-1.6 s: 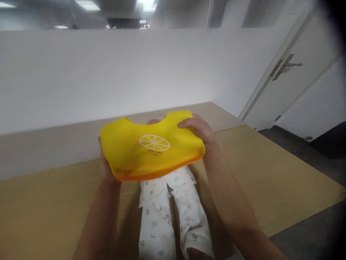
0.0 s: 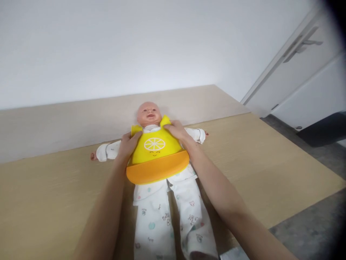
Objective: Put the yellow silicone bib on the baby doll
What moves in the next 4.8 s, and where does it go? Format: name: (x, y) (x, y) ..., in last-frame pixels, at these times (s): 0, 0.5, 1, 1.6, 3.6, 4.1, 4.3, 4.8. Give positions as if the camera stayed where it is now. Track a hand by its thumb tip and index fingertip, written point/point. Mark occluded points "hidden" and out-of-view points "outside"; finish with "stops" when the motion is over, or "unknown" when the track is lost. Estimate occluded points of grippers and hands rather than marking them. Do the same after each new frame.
yellow silicone bib: (155, 149) (157, 153) (158, 156) (158, 156) (158, 161) stops
baby doll in white pajamas: (161, 183) (162, 189) (162, 193) (163, 195) (163, 200) stops
left hand: (143, 132)/(142, 137) (145, 133)/(142, 133) (143, 130)/(144, 131) (139, 131)/(140, 130) (134, 133)/(138, 129) (138, 132)/(141, 128) (138, 131)/(142, 129) (138, 132)/(139, 125)

